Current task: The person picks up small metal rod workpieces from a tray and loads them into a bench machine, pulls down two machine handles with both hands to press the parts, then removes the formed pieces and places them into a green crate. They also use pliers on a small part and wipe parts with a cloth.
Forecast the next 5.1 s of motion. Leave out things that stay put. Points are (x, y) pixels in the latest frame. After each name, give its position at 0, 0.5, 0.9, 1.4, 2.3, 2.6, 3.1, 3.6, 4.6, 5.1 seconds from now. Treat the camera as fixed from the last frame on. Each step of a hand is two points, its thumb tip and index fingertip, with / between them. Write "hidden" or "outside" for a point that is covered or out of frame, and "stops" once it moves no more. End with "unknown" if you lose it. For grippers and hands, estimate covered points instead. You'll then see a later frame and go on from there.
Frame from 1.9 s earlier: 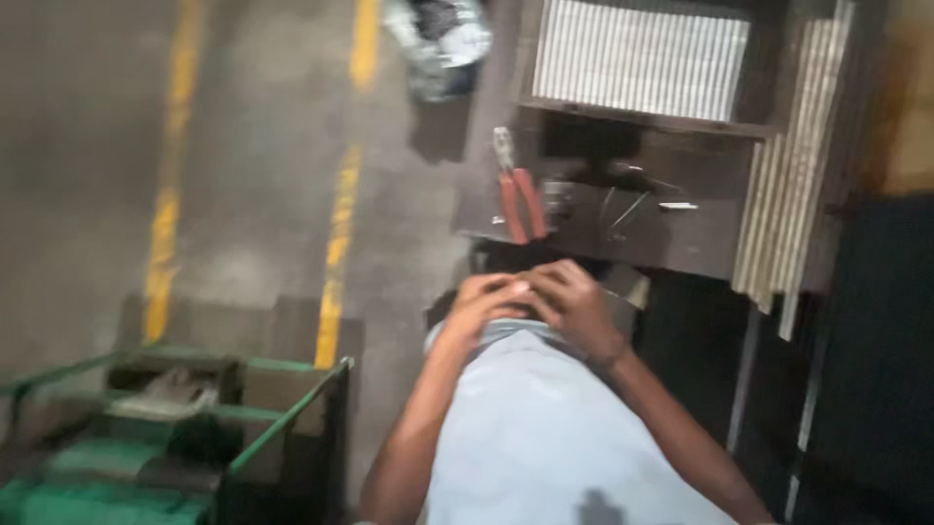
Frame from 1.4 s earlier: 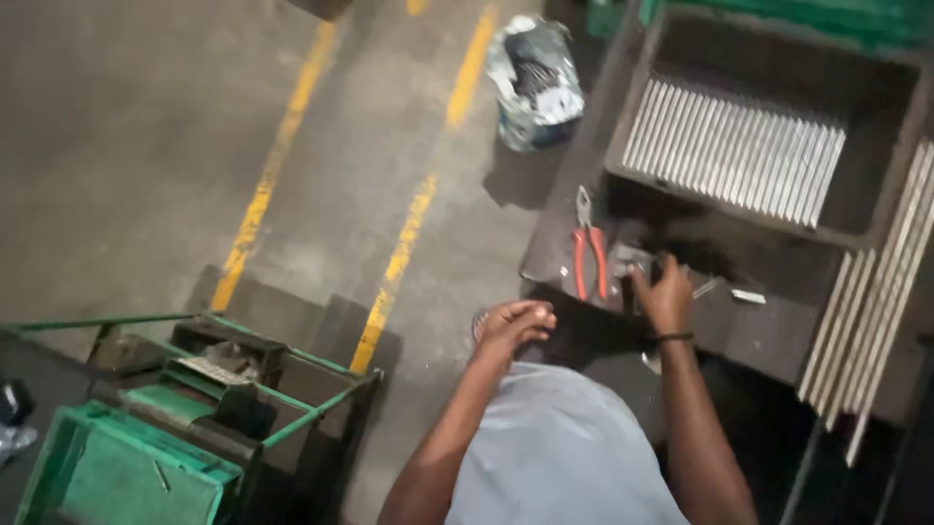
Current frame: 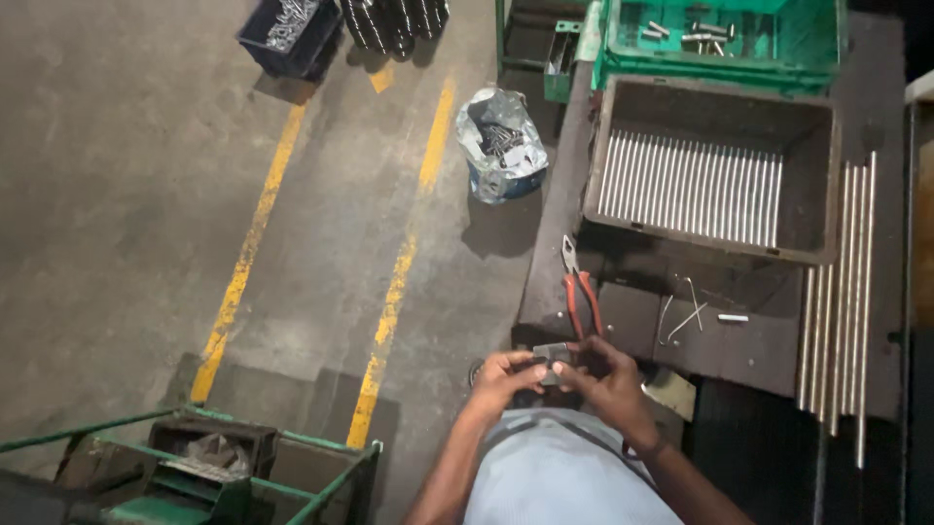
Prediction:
small grey metal gauge block: (553, 360) (545, 350) (547, 347) (557, 347) (525, 364) (535, 353) (609, 303) hidden hidden hidden
short steel pin: (549, 370) (540, 362) (545, 360) (537, 365) (524, 374) (522, 359) (518, 334) (572, 254) hidden hidden
left hand: (542, 371)/(548, 364) (534, 360)/(540, 350) (539, 356)/(543, 346) (531, 360)/(533, 348) (522, 371)/(519, 364) (499, 360)/(500, 355) (524, 351)/(512, 326) (574, 281)/(570, 232) (438, 267)/(435, 279) (442, 290)/(435, 303)
right hand: (560, 369)/(566, 354) (549, 362)/(558, 348) (555, 356)/(558, 340) (567, 357)/(577, 341) (532, 374)/(539, 360) (544, 359)/(556, 348) (613, 302)/(626, 304) (574, 266)/(571, 249) (601, 239)/(603, 219) (595, 227)/(601, 220)

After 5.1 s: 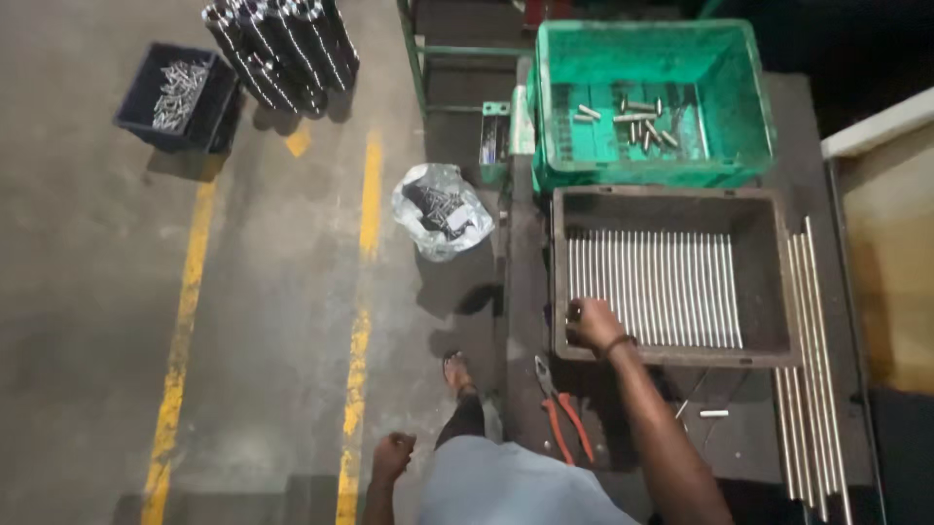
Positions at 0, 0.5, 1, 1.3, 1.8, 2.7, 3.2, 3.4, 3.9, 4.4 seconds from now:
left hand: (424, 421)/(417, 434) (431, 445)/(426, 455) (426, 445)/(422, 457) (433, 447)/(428, 457) (435, 445)/(429, 453) (435, 446)/(428, 456) (438, 443)/(431, 453) (438, 444)/(430, 454) (440, 430)/(429, 439) (440, 442)/(427, 448)
right hand: (570, 327)/(573, 317) (567, 320)/(566, 313) (567, 318)/(565, 308) (564, 318)/(564, 302) (566, 317)/(565, 302) (560, 317)/(563, 307) (563, 316)/(565, 304) (565, 309)/(564, 303) (559, 311)/(563, 297) (561, 315)/(561, 304)

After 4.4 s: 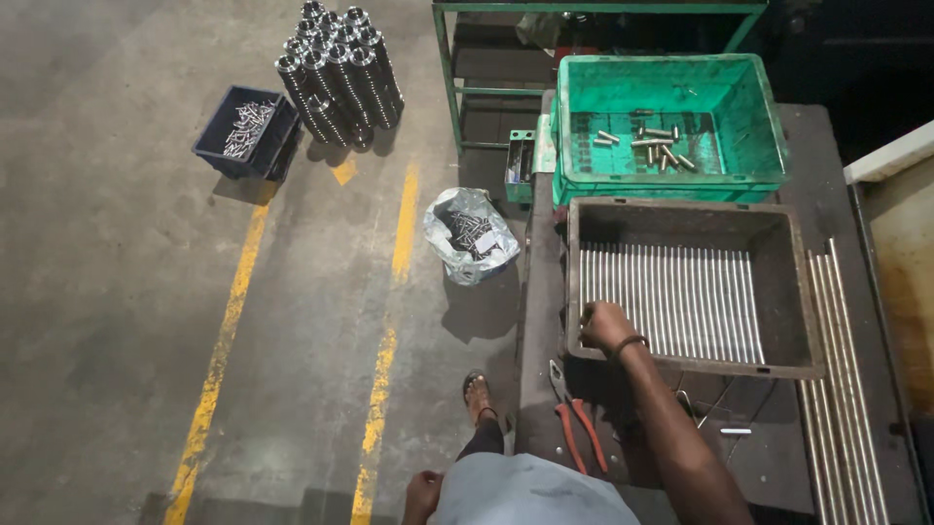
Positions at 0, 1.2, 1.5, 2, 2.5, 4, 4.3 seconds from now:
left hand: (454, 455)/(441, 462) (453, 460)/(444, 465) (458, 468)/(453, 482) (462, 514)/(448, 521) (431, 480)/(421, 495) outside outside
right hand: (580, 333)/(581, 322) (580, 323)/(581, 312) (576, 322)/(583, 315) (574, 310)/(586, 300) (618, 432)/(622, 419) outside outside

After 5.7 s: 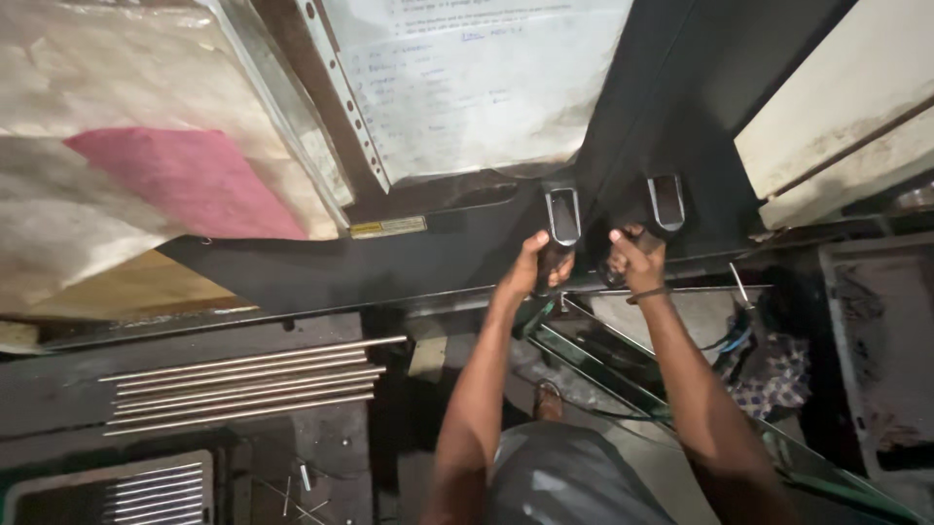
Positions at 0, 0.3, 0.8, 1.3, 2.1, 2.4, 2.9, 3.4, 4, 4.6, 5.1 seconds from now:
dark sliding machine door with paper sheets: (365, 168) (355, 165) (348, 165) (351, 164) (369, 143) (371, 150) (365, 162) (360, 162) stops
plain dark sliding machine door: (686, 139) (684, 133) (682, 133) (689, 125) (695, 120) (675, 150) (678, 153) stops
left hand: (543, 228)/(567, 260) (535, 222)/(561, 262) (550, 215)/(563, 249) stops

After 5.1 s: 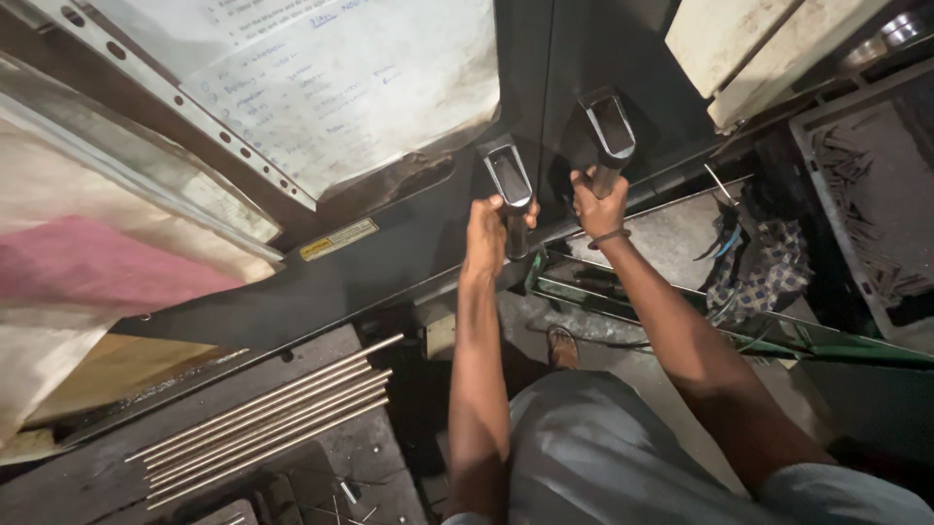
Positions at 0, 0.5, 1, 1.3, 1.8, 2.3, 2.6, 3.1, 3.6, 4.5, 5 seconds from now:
dark sliding machine door with paper sheets: (299, 182) (299, 182) (301, 176) (308, 158) (308, 138) (303, 137) (295, 140) (284, 148) (150, 169) outside (212, 281)
plain dark sliding machine door: (613, 80) (615, 81) (614, 76) (598, 43) (589, 33) (589, 31) (597, 27) (613, 39) (637, 69) hidden hidden
short machined steel pin: hidden hidden hidden hidden hidden hidden hidden hidden hidden outside (391, 214)
left hand: (497, 197)/(529, 199) (498, 198)/(529, 199) (498, 199)/(528, 201) (504, 215)/(521, 200) (506, 217)/(514, 202) (503, 216)/(520, 202) (532, 210)/(529, 211) (554, 215)/(532, 217) (437, 296)/(434, 285) (256, 341)/(235, 367) (397, 217)/(385, 208)
right hand: (571, 171)/(586, 174) (573, 171)/(587, 176) (572, 171)/(591, 170) (568, 171)/(578, 177) (566, 175)/(573, 190) (568, 176)/(575, 190) (572, 170)/(579, 183) (584, 160)/(590, 168) (532, 284)/(555, 282) outside (397, 143)/(406, 139)

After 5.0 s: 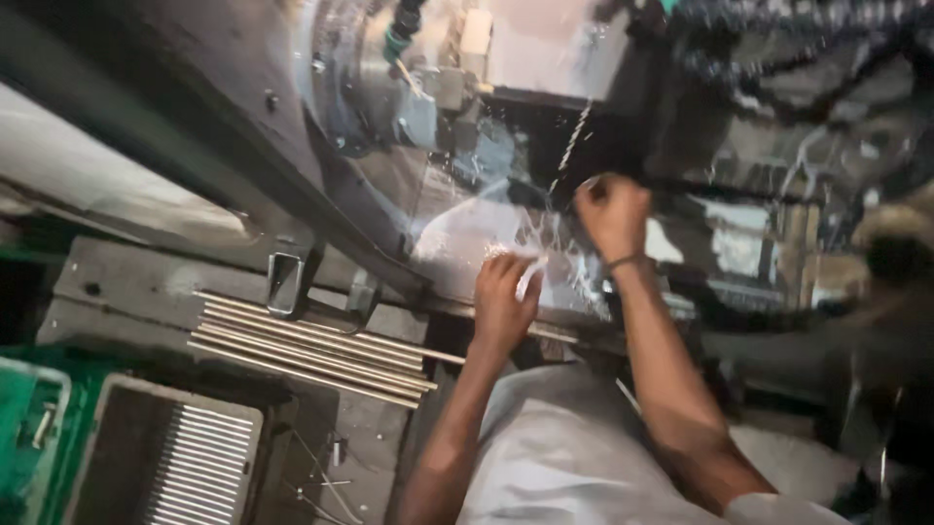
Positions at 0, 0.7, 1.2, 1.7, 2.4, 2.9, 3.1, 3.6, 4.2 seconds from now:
dark sliding machine door with paper sheets: (153, 168) (153, 168) (153, 168) (153, 168) (223, 160) (193, 147) (183, 155) (159, 160) (155, 166)
plain dark sliding machine door: hidden (860, 365) (860, 365) (890, 401) (846, 393) (777, 363) stops
short machined steel pin: (534, 267) (511, 328) (484, 347) (208, 303) (243, 278) (254, 282) (247, 289) (253, 292) (255, 294)
left hand: (538, 274)/(534, 258) (548, 350)/(553, 328) (494, 354)/(496, 347) (201, 304)/(198, 288) (242, 276)/(259, 262) (239, 284)/(261, 269) (232, 289)/(251, 270) (235, 297)/(253, 276) (239, 299)/(254, 280)
right hand: (584, 190)/(595, 191) outside outside (745, 382)/(806, 377) (785, 365)/(812, 386) (626, 405)/(648, 425) (503, 367)/(501, 347) (497, 93)/(499, 72) (498, 81)/(488, 80)

